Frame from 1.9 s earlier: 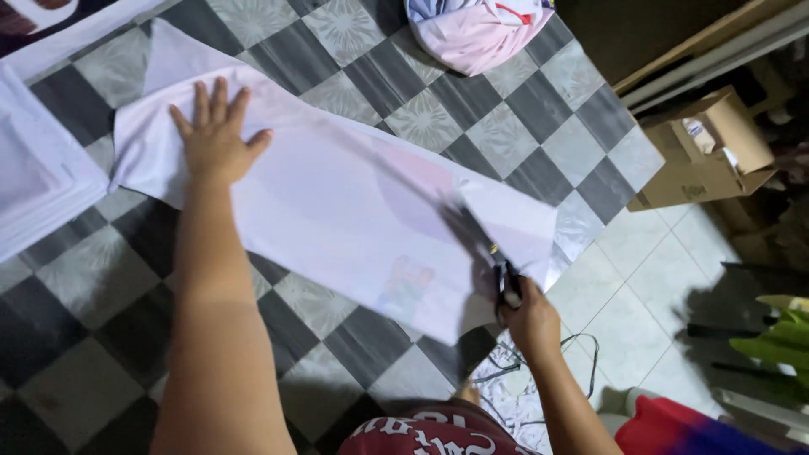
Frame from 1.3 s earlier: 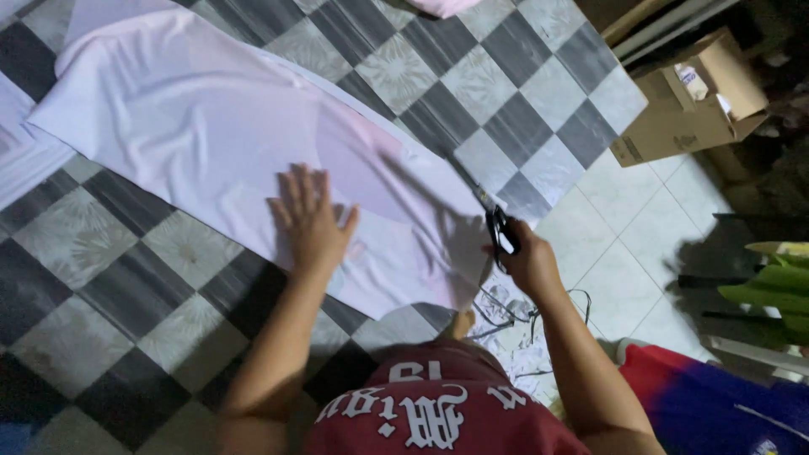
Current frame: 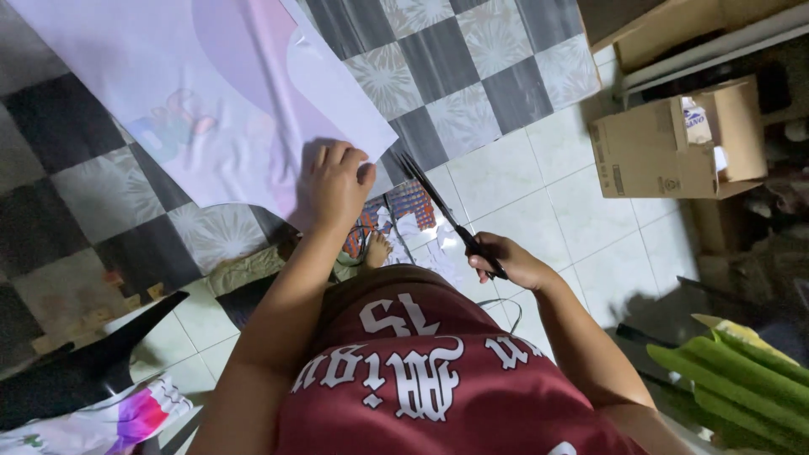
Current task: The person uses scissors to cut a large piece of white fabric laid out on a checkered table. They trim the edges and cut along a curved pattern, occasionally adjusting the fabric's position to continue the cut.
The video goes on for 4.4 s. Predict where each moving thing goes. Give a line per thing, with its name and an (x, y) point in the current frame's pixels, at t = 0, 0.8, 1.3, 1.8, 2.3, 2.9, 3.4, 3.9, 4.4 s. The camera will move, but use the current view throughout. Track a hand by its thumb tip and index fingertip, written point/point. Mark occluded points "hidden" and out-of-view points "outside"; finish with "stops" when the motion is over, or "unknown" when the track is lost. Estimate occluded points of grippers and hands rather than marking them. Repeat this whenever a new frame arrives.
white fabric with pink print: (227, 95) (227, 101) (225, 103) (225, 98) (224, 111) (243, 122) (242, 122) (238, 116) (235, 116)
black tailor's scissors: (456, 227) (438, 70) stops
left hand: (369, 164)/(363, 165) (364, 173)/(360, 177) (364, 173)/(360, 178) (368, 171)/(363, 172) (277, 210)/(270, 207) (305, 228)/(314, 228) (310, 229)/(311, 236) stops
right hand: (465, 259)/(469, 258) (405, 132)/(407, 124) (381, 139)/(385, 132) (386, 130)/(387, 124) (384, 138)/(394, 126) (383, 133)/(388, 120) stops

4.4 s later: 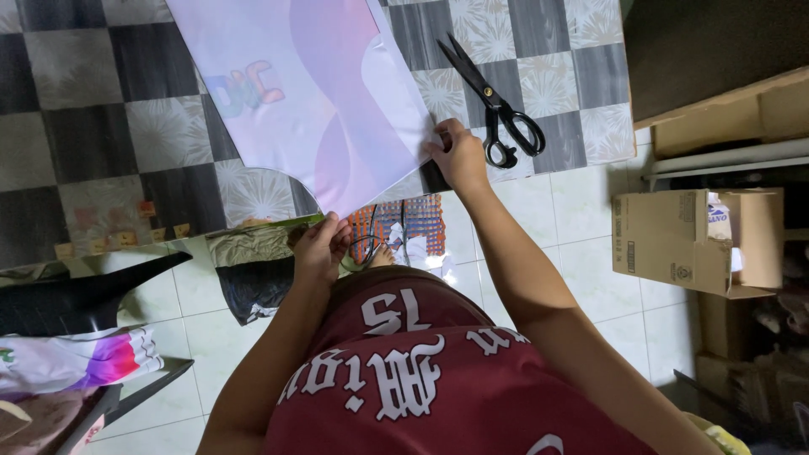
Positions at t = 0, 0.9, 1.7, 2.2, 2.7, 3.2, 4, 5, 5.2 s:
black tailor's scissors: (493, 97) (497, 108) (446, 215) (447, 208) (448, 208) (444, 198) (434, 193) (420, 177) (419, 174)
right hand: (426, 147)/(438, 131) (503, 162)/(516, 142) (469, 246)/(461, 251) (462, 241)/(462, 242) (463, 245)/(466, 243) (459, 233)/(461, 232) (446, 228)/(450, 226) (430, 209)/(436, 209) (428, 202)/(433, 205)

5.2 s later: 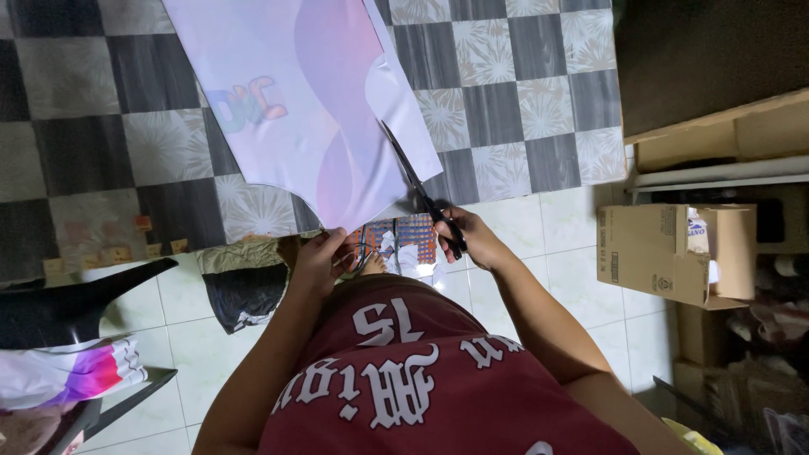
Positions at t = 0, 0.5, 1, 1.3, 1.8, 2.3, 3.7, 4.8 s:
white fabric with pink print: (302, 101) (303, 101) (303, 100) (296, 88) (296, 88) (275, 44) (256, 19) (252, 9)
black tailor's scissors: (422, 193) (413, 177) (410, 171) (404, 165) (398, 170) (381, 159) (356, 157) (341, 143)
left hand: (343, 229)/(342, 238) (343, 229)/(342, 237) (351, 235)/(349, 250) (317, 229)/(317, 235) (221, 156)/(215, 142) (227, 159)/(226, 135) (221, 149)/(213, 124) (222, 148)/(216, 124)
right hand: (431, 223)/(435, 224) (421, 206)/(426, 208) (419, 201)/(424, 205) (413, 196)/(420, 201) (406, 201)/(413, 205) (382, 187)/(390, 197) (342, 189)/(357, 197) (324, 167)/(337, 181)

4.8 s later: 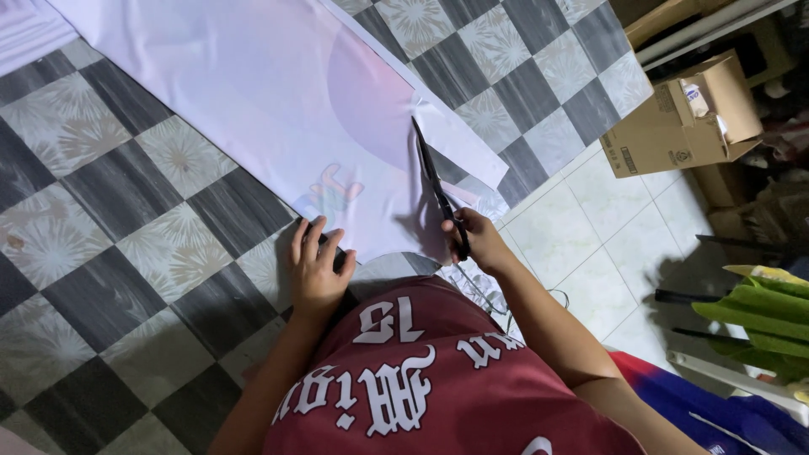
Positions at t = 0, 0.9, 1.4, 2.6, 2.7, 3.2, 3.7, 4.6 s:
white fabric with pink print: (297, 111) (288, 107) (283, 102) (279, 94) stops
black tailor's scissors: (439, 192) (425, 181) (421, 173) (408, 166) (408, 163) (401, 157) (392, 153) (397, 140)
right hand: (441, 220)/(446, 225) (422, 206)/(427, 219) (418, 192)/(420, 210) (403, 180)/(400, 202) (402, 176)/(399, 199) (396, 169)/(390, 192) (385, 166)/(378, 186) (390, 152)/(383, 173)

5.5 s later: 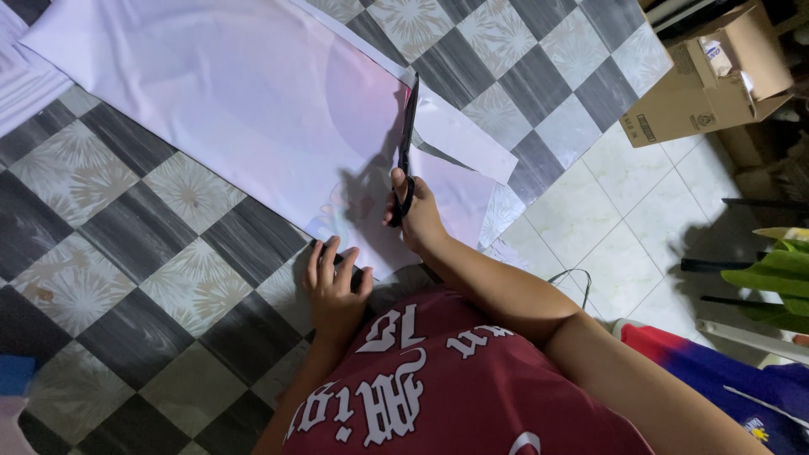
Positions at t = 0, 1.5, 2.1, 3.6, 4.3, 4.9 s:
white fabric with pink print: (278, 114) (348, 144) (399, 197) (401, 215) (396, 217) (401, 222)
black tailor's scissors: (404, 152) (626, 162) (534, 186) (514, 191) (517, 192) (509, 192)
left hand: (370, 267)/(355, 251) (473, 232)/(472, 229) (508, 275)/(508, 281) (514, 298)/(514, 298) stops
right hand: (395, 167)/(394, 187) (614, 198)/(626, 178) (565, 209)/(559, 212) (536, 211)/(530, 218) (536, 213)/(534, 219) (527, 213)/(526, 218)

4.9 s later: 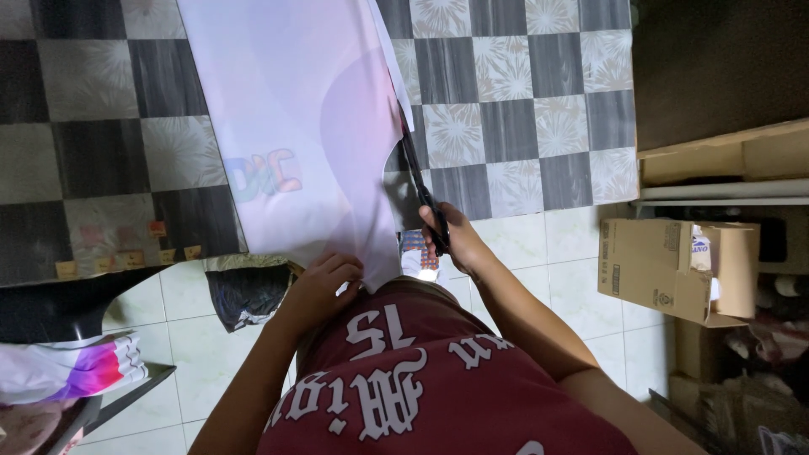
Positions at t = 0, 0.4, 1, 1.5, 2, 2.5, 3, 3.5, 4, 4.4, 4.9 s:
white fabric with pink print: (301, 131) (301, 130) (299, 127) (300, 126) (301, 128) (300, 127) (297, 83) (244, 36) (250, 11) (236, 3) (250, 19)
black tailor's scissors: (418, 179) (419, 183) (417, 171) (417, 164) (412, 147) (414, 151) (390, 144) (351, 144) (385, 191) (395, 173) (397, 172)
left hand: (360, 280)/(359, 279) (359, 280)/(358, 280) (361, 284)/(361, 280) (361, 283)/(360, 280) (361, 284)/(362, 281) (360, 284)/(362, 273) (262, 149)/(256, 113) (224, 39)/(213, 2) (292, 11)/outside (304, 51)/(308, 15) (386, 102)/(387, 98)
right hand: (420, 204)/(423, 218) (419, 209)/(423, 221) (420, 196)/(421, 209) (414, 195)/(420, 203) (414, 170)/(417, 186) (414, 177)/(418, 188) (395, 207)/(412, 185) (344, 202)/(369, 176) (364, 240)/(389, 229) (375, 220)/(405, 210) (383, 219)/(407, 213)

